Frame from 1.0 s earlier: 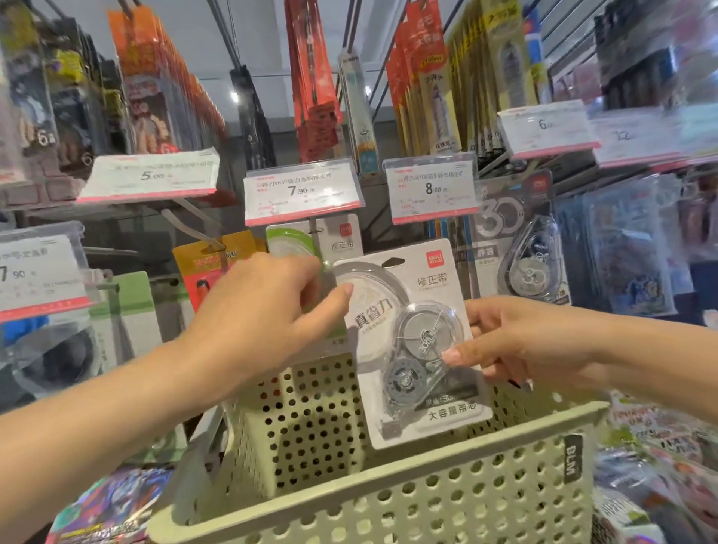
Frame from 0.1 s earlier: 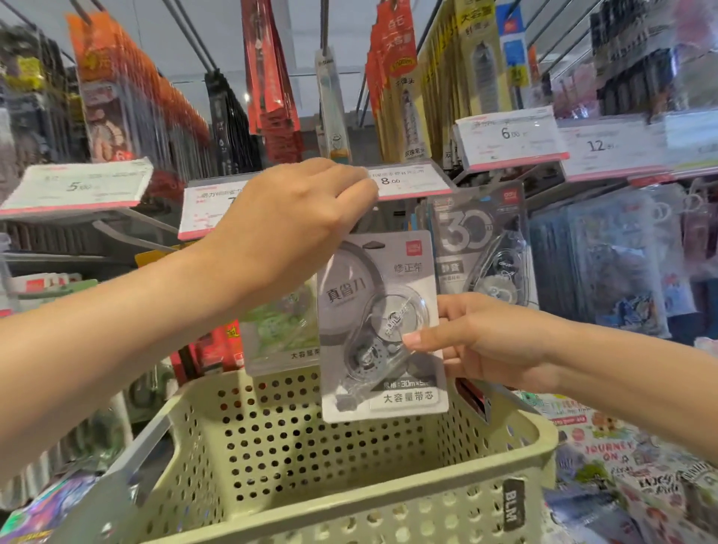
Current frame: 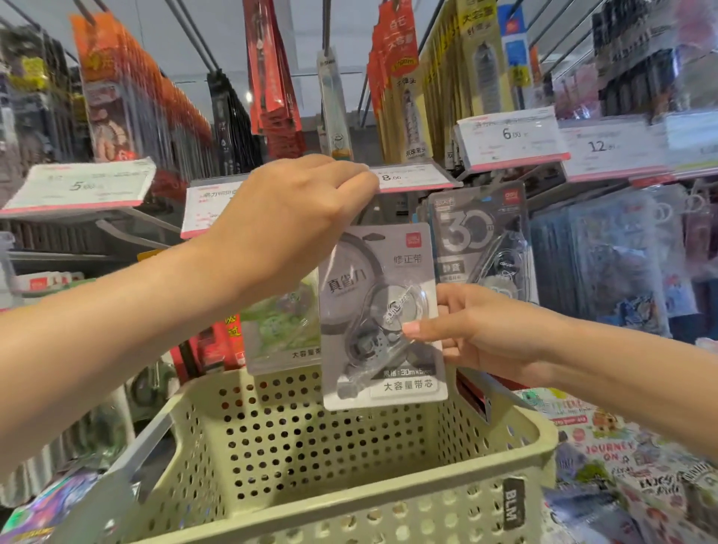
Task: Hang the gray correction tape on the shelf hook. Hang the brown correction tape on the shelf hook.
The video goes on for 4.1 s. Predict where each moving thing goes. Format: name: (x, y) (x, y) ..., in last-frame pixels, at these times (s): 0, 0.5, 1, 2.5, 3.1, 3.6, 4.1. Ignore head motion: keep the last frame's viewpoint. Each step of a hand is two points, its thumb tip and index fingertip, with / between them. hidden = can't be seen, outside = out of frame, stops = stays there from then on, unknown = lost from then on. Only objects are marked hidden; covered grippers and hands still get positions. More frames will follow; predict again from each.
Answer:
gray correction tape pack: (381, 316) (382, 278) (382, 289) (374, 286) stops
brown correction tape pack: hidden hidden hidden hidden hidden (343, 478) (326, 430)
8.00 price tag holder: (404, 177) (404, 176) (405, 177) (388, 198) stops
left hand: (327, 195)/(342, 196) (325, 190)/(348, 188) (330, 194)/(347, 196) (317, 387)/(309, 372) (297, 455)/(276, 452) (306, 431)/(291, 415) (297, 386)/(299, 387)
right hand: (398, 337)/(386, 314) (395, 293)/(380, 266) (402, 304)/(394, 294) (357, 451)/(349, 448) unknown

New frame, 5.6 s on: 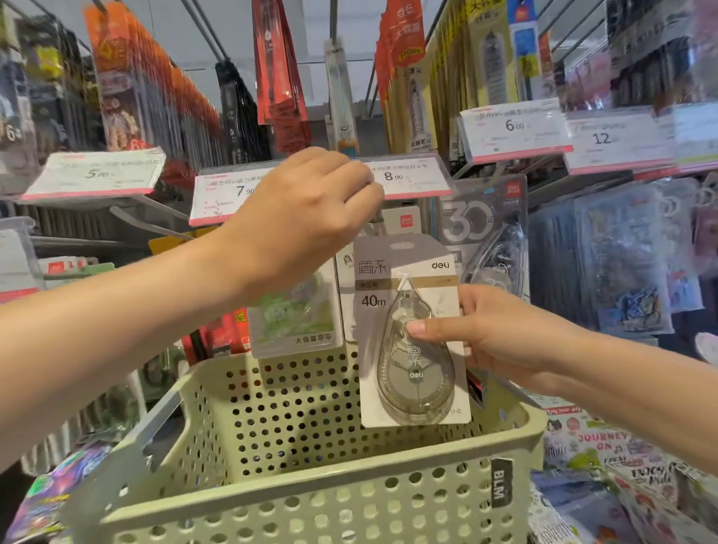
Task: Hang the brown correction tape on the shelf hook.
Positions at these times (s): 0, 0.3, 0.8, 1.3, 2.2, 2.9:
brown correction tape pack: (411, 331) (403, 299) (388, 277) (389, 279) (382, 283) (388, 281)
right hand: (401, 334)/(394, 320) (396, 303)/(394, 275) (385, 269)/(383, 250) (380, 277)/(393, 250) (370, 280)/(375, 277) (381, 281)/(385, 286)

